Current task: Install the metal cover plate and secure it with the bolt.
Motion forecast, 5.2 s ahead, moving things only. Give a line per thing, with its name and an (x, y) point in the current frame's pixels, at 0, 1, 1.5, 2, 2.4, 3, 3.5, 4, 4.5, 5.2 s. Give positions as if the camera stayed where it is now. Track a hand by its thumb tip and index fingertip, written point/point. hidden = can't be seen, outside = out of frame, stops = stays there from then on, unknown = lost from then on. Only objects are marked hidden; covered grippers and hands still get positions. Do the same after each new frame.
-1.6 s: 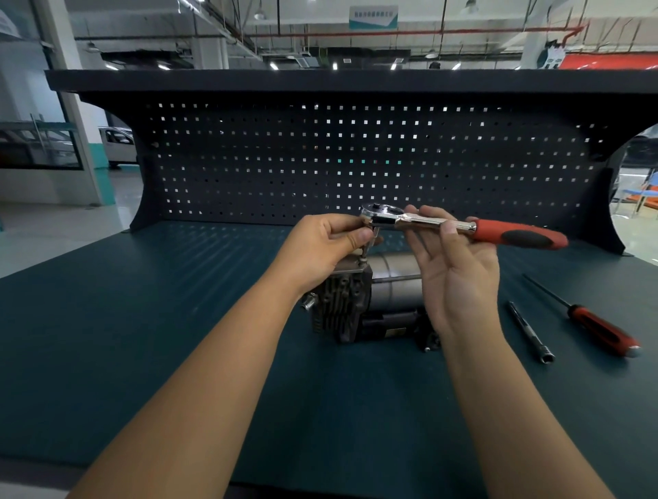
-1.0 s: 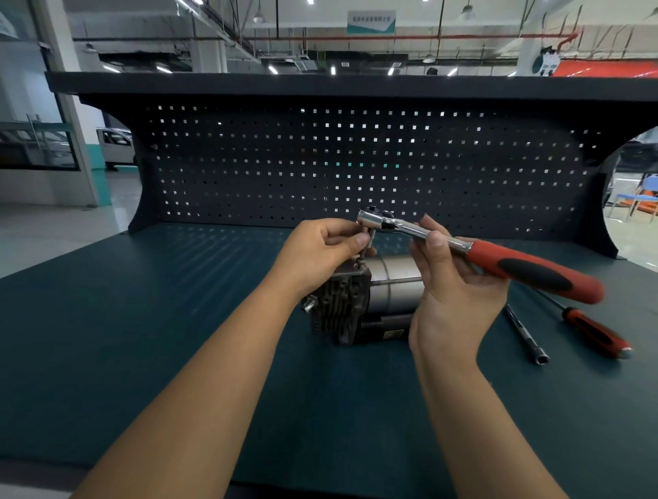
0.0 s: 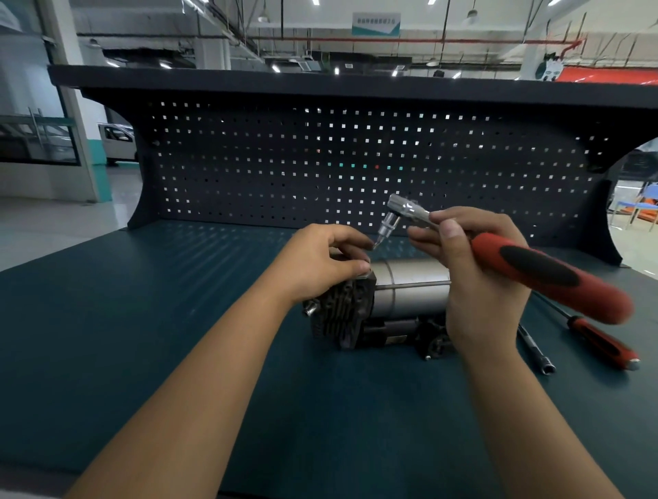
ratchet wrench with red and black handle: (481, 247) (406, 292) (533, 255) (492, 235) (486, 237) (479, 231) (410, 212) (456, 221) (435, 282) (433, 220)
left hand: (371, 265)/(380, 245) (374, 269)/(386, 255) (348, 227)/(374, 215) (373, 230)/(387, 228) (369, 230)/(383, 229) (383, 234)/(386, 237) (384, 240)/(387, 237) (381, 235)/(387, 243) (386, 238)/(392, 240) (380, 234)/(389, 247)
right hand: (444, 217)/(443, 221) (381, 275)/(378, 272) (499, 223)/(505, 216) (451, 218)/(456, 205) (446, 218)/(448, 207) (452, 202)/(444, 200) (415, 203)/(409, 206) (457, 209)/(453, 206) (392, 258)/(446, 264) (430, 205)/(416, 208)

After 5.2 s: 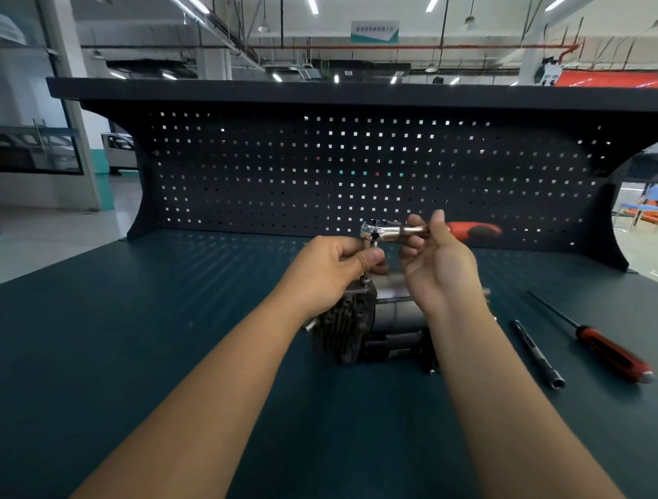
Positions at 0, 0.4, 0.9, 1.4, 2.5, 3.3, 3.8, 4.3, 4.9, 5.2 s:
ratchet wrench with red and black handle: (436, 230) (478, 269) (424, 300) (392, 227) (459, 243) (440, 245) (457, 255) (479, 250) (431, 242) (470, 245)
left hand: (381, 247)/(390, 260) (378, 252)/(386, 245) (391, 257)/(386, 250) (380, 244)/(388, 251) (382, 243)/(388, 256) (381, 249)/(384, 246) (381, 242)/(381, 258) (381, 241)/(375, 248) (376, 245)/(378, 261) (384, 245)/(372, 260)
right hand: (432, 215)/(418, 219) (452, 246)/(437, 236) (388, 279)/(411, 267) (405, 223)/(385, 219) (432, 224)/(420, 223) (426, 230)/(413, 229) (398, 229)/(396, 226) (427, 223)/(426, 222) (414, 224)/(393, 225) (400, 226)/(410, 224)

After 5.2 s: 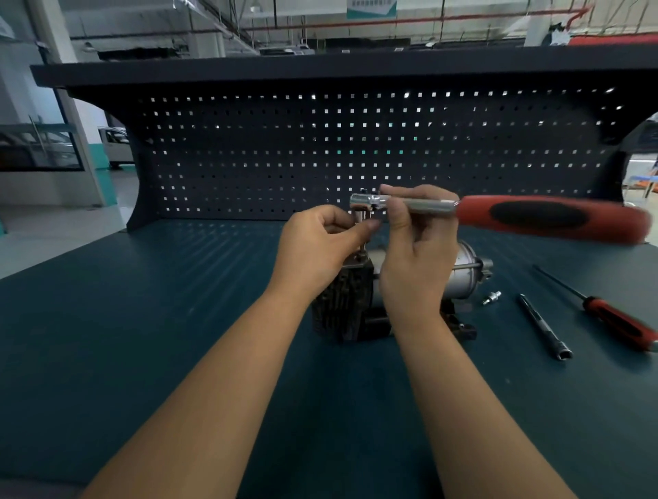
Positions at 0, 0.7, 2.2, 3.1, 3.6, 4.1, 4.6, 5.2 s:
ratchet wrench with red and black handle: (468, 210) (477, 202) (451, 244) (479, 209) (478, 227) (472, 214) (429, 249) (480, 210)
left hand: (379, 217)/(367, 234) (374, 220)/(373, 225) (374, 219)/(378, 220) (373, 217)/(382, 229) (375, 215)/(375, 223) (373, 221)/(380, 220) (375, 219)/(374, 221) (374, 217)/(381, 218)
right hand: (394, 195)/(404, 191) (407, 195)/(404, 189) (372, 212)/(370, 196) (413, 196)/(403, 193) (406, 206)/(404, 195) (395, 202)/(394, 192) (382, 212)/(383, 203) (404, 199)/(404, 190)

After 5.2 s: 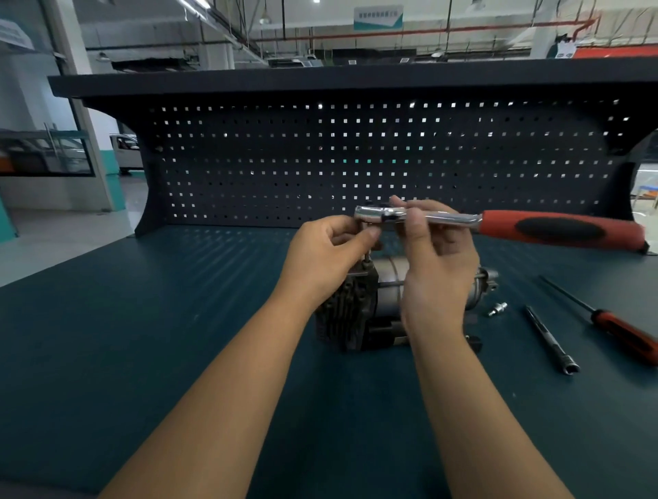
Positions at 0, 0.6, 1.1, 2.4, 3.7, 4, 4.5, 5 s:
ratchet wrench with red and black handle: (485, 222) (467, 222) (422, 264) (459, 227) (439, 252) (467, 222) (434, 269) (480, 230)
left hand: (379, 228)/(385, 229) (381, 227)/(388, 236) (374, 236)/(369, 246) (379, 234)/(377, 241) (380, 231)/(371, 239) (373, 230)/(376, 236) (377, 236)/(371, 242) (375, 227)/(375, 232)
right hand: (408, 210)/(409, 201) (414, 210)/(402, 215) (368, 227)/(372, 205) (417, 211)/(408, 205) (385, 224)/(384, 206) (415, 210)/(407, 206) (377, 226)/(378, 218) (406, 212)/(411, 206)

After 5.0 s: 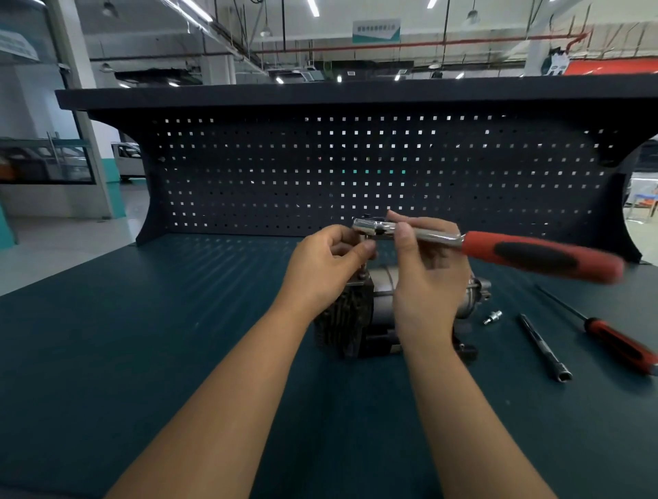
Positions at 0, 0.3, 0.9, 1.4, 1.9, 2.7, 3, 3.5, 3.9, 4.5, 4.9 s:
ratchet wrench with red and black handle: (470, 243) (410, 282) (454, 264) (450, 237) (444, 254) (467, 239) (461, 250) (455, 234) (432, 280) (465, 254) (464, 238)
left hand: (371, 239)/(372, 244) (368, 249)/(370, 254) (380, 240)/(372, 244) (376, 242)/(364, 254) (371, 242)/(365, 252) (372, 242)/(365, 252) (375, 239)/(372, 246) (372, 240)/(370, 243) (318, 244)/(342, 241) (372, 246)/(364, 248) (371, 244)/(362, 253)
right hand: (400, 226)/(405, 220) (363, 240)/(370, 235) (392, 234)/(391, 230) (409, 224)/(396, 218) (381, 230)/(382, 221) (401, 224)/(399, 219) (393, 230)/(400, 219) (406, 223)/(403, 213) (381, 243)/(388, 239) (397, 229)/(399, 219) (408, 223)/(406, 215)

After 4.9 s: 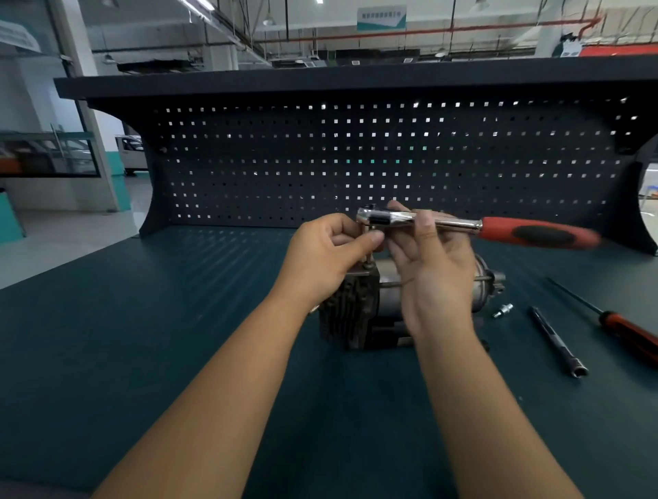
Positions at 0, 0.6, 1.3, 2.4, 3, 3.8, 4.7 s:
ratchet wrench with red and black handle: (478, 226) (431, 272) (442, 257) (483, 239) (478, 232) (478, 240) (450, 263)
left hand: (378, 233)/(368, 243) (379, 239)/(366, 244) (372, 235)/(367, 244) (378, 233)/(371, 236) (380, 232)/(372, 240) (378, 232)/(369, 238) (379, 232)/(378, 233)
right hand: (418, 211)/(415, 203) (373, 233)/(375, 226) (380, 226)/(387, 217) (408, 219)/(413, 210) (412, 216)/(411, 205) (402, 219)/(402, 208) (382, 229)/(395, 213)

